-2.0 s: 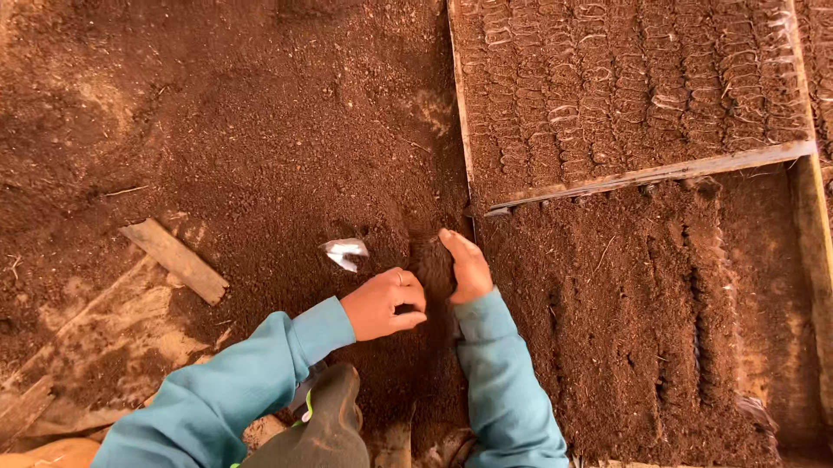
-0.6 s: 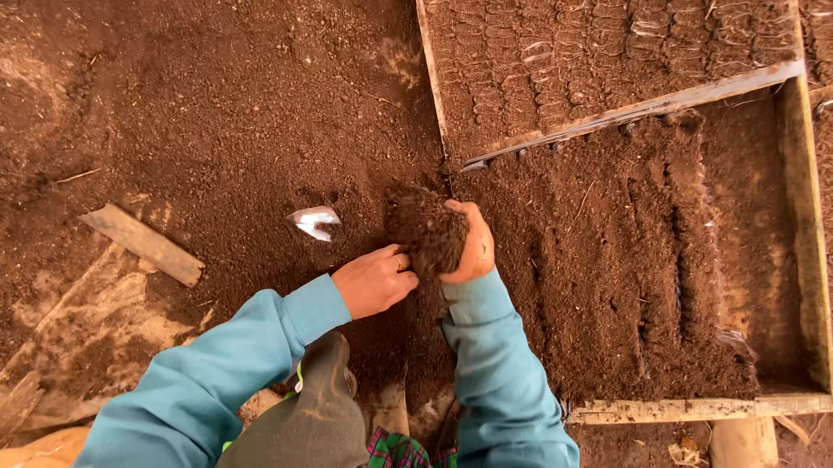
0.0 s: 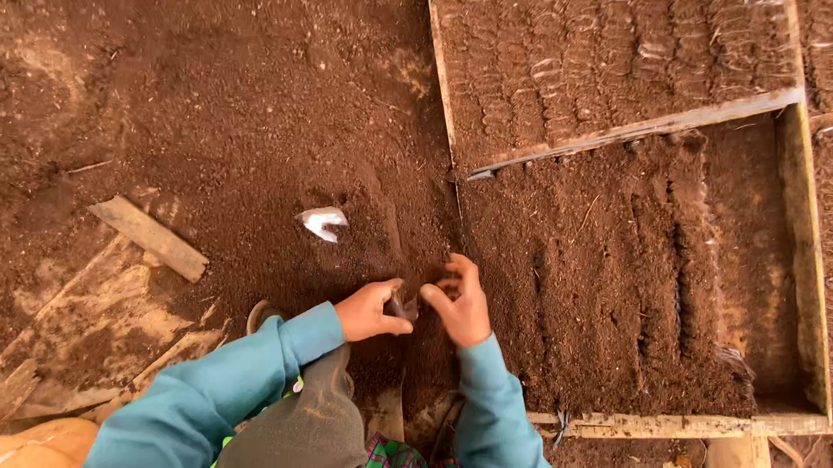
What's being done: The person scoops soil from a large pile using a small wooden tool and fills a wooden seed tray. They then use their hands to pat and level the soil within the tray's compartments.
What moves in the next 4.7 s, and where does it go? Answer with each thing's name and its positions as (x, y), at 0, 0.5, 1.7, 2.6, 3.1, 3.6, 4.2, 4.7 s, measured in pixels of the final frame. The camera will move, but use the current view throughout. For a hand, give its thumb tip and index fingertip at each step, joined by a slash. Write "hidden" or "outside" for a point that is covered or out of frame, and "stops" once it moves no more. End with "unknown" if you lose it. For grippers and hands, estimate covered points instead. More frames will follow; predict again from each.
small clear plastic seedling bag: hidden hidden (334, 226) (407, 257) (416, 267) (417, 272) (415, 277) (397, 307)
left hand: (423, 327)/(414, 286) (415, 308)/(397, 311) (326, 224)/(326, 219) (404, 273)/(405, 275) (419, 279)/(415, 279) (416, 290)/(414, 289) (406, 281)/(409, 281) (413, 328)/(412, 304)
right hand: (424, 287)/(454, 256) (430, 280)/(415, 272) (566, 234)/(545, 211) (454, 190)/(424, 195) (423, 212)/(426, 210) (439, 205)/(442, 187) (436, 289)/(440, 245) (386, 327)/(399, 296)

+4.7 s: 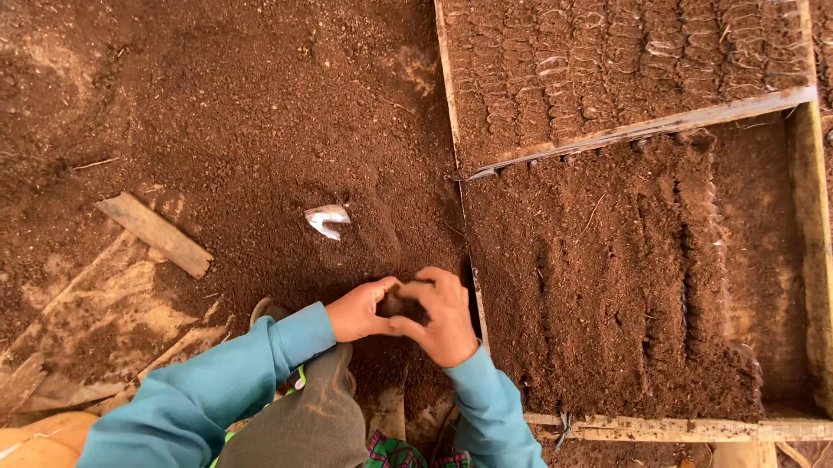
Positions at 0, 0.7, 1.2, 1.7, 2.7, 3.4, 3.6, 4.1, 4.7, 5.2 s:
small clear plastic seedling bag: (398, 303) (459, 309) (731, 350) hidden hidden hidden hidden hidden hidden hidden
small clear plastic seedling bag: hidden hidden (330, 210) (350, 234) (414, 252) (415, 263) (416, 275) (394, 299) (398, 293) (775, 313)
left hand: (415, 323)/(414, 300) (417, 308)/(441, 279) (318, 209)/(319, 205) (337, 233)/(346, 228) (406, 268)/(413, 261) (410, 284)/(397, 281) (414, 283)/(410, 282) (399, 315)/(396, 296) (411, 300)/(401, 304) (323, 221)/(328, 205)
right hand: (387, 322)/(401, 291) (457, 319)/(455, 292) (744, 359)/(725, 325) (431, 158)/(414, 108) (409, 178)/(413, 180) (437, 247)/(425, 236) (425, 288)/(431, 245) (424, 252)/(421, 255) (416, 294)/(401, 285) (771, 318)/(761, 304)

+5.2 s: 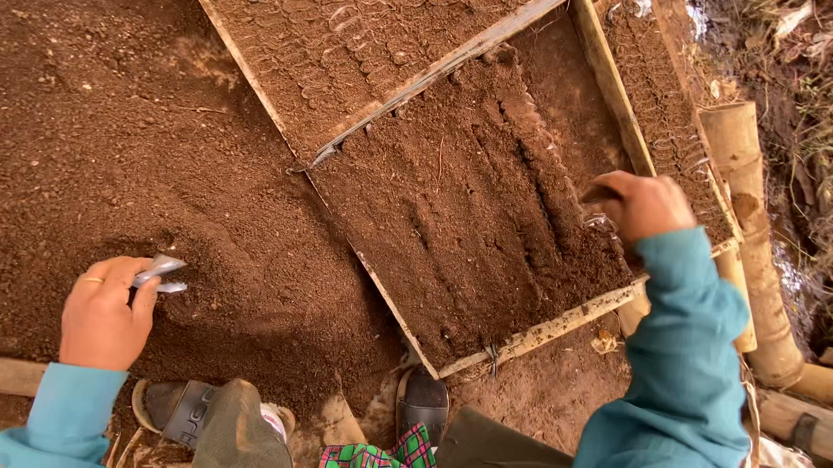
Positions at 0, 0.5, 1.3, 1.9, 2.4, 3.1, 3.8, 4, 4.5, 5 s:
small clear plastic seedling bag: (160, 266) (144, 278) (235, 271) (259, 283) (264, 331) (274, 320) (584, 211) stops
small clear plastic seedling bag: hidden hidden hidden hidden hidden hidden (152, 276) (137, 275) (258, 304) (250, 294)
left hand: (149, 282)/(147, 262) (135, 278)/(122, 291) (265, 269)/(266, 268) (273, 290)/(267, 291) (298, 342)/(274, 298) (283, 331)/(284, 265) (137, 286)/(127, 286) (125, 280)/(127, 289) (277, 324)/(268, 322) (280, 296)/(281, 293)
right hand: (598, 203)/(589, 193) (563, 206)/(554, 188) (235, 257)/(231, 209) (269, 192)/(257, 215) (268, 348)/(285, 285) (295, 328)/(279, 297) (586, 221)/(577, 187) (484, 274)/(479, 263) (319, 229)/(291, 223) (284, 186)/(251, 208)

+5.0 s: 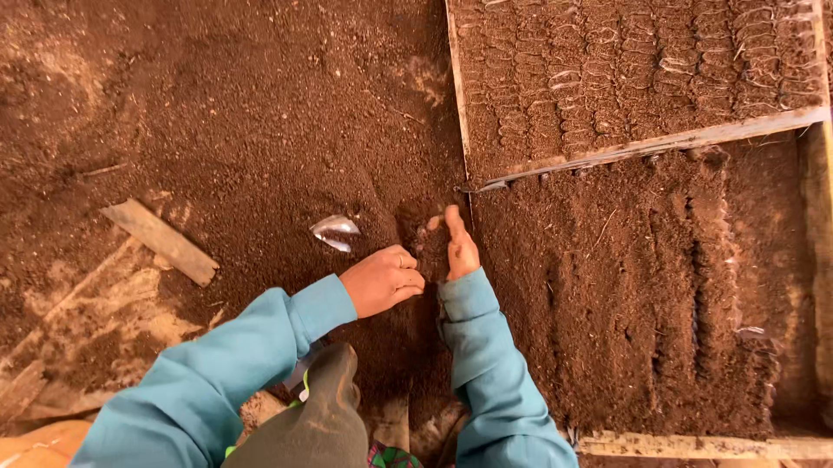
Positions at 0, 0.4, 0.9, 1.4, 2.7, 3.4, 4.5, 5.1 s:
small clear plastic seedling bag: (424, 278) (430, 282) (428, 287) (421, 299) (778, 311) (761, 337) stops
small clear plastic seedling bag: hidden hidden hidden hidden (352, 231) (400, 276) (430, 272) (430, 279)
left hand: (423, 289)/(422, 286) (431, 297)/(431, 297) (422, 298)/(430, 291) (426, 319)/(425, 309) (336, 237)/(328, 235) (402, 264)/(413, 266) (435, 285)/(427, 282) (424, 290)/(417, 288)
right hand: (475, 201)/(434, 208) (436, 204)/(435, 205) (416, 206)/(420, 210) (433, 316)/(436, 276) (779, 317)/(758, 291) (399, 186)/(407, 165) (455, 212)/(438, 219) (446, 224)/(429, 218)

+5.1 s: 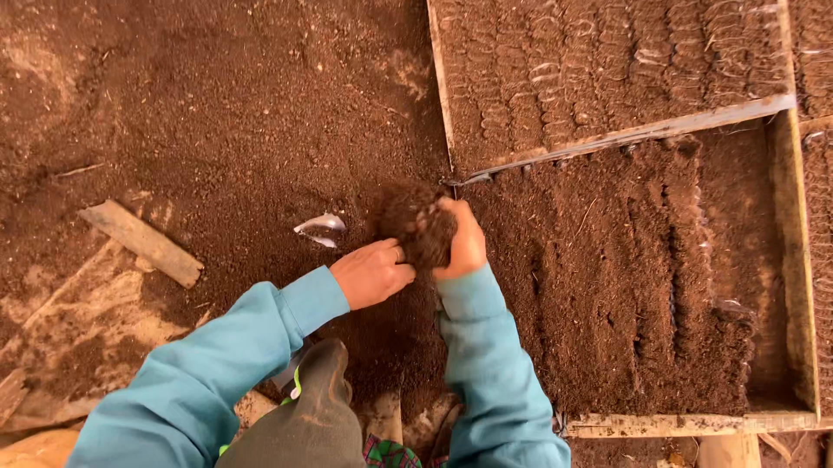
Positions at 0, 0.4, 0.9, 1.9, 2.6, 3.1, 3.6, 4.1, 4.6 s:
small clear plastic seedling bag: (416, 266) (415, 280) (396, 301) (727, 306) stops
small clear plastic seedling bag: hidden hidden hidden (324, 214) (381, 255) (391, 258) (410, 245) (413, 263) (415, 265)
left hand: (411, 278)/(404, 277) (413, 292)/(408, 287) (403, 319)/(400, 303) (309, 222)/(302, 218) (368, 243)/(378, 245) (386, 266)/(391, 266) (410, 260)/(401, 265) (410, 282)/(404, 282) (408, 287)/(405, 282)
right hand: (431, 212)/(414, 207) (437, 249)/(430, 233) (422, 287)/(433, 244) (738, 308)/(716, 284) (358, 157)/(356, 155) (353, 138)/(348, 139) (415, 188)/(386, 198) (436, 194)/(421, 197) (420, 245)/(431, 222)

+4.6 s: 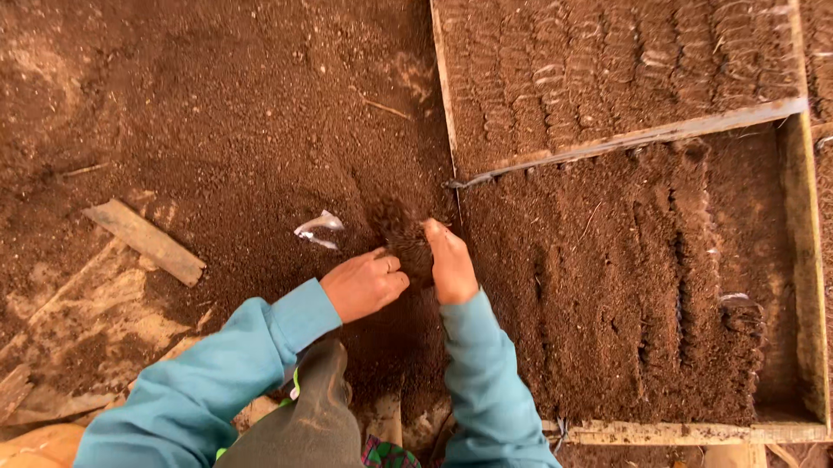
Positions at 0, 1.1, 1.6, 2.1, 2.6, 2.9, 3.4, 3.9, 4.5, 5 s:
small clear plastic seedling bag: (411, 266) (405, 296) (742, 279) (740, 301) stops
small clear plastic seedling bag: hidden hidden (328, 223) (338, 223) (398, 275) (400, 267) (407, 261) (408, 265) (405, 273) (387, 309)
left hand: (403, 289)/(400, 284) (394, 305)/(409, 255) (323, 229)/(313, 231) (334, 233)/(336, 237) (397, 283)/(390, 287) (393, 277)/(391, 280) (403, 280)/(406, 277) (406, 280)/(394, 279) (396, 280)/(390, 279) (399, 325)/(393, 283)
right hand: (417, 246)/(429, 224) (403, 318)/(416, 268) (759, 287)/(740, 259) (465, 331)/(482, 287) (427, 221)/(409, 212) (439, 188)/(405, 194) (428, 209)/(408, 202) (416, 218)/(392, 241) (447, 241)/(433, 228) (388, 303)/(396, 297)

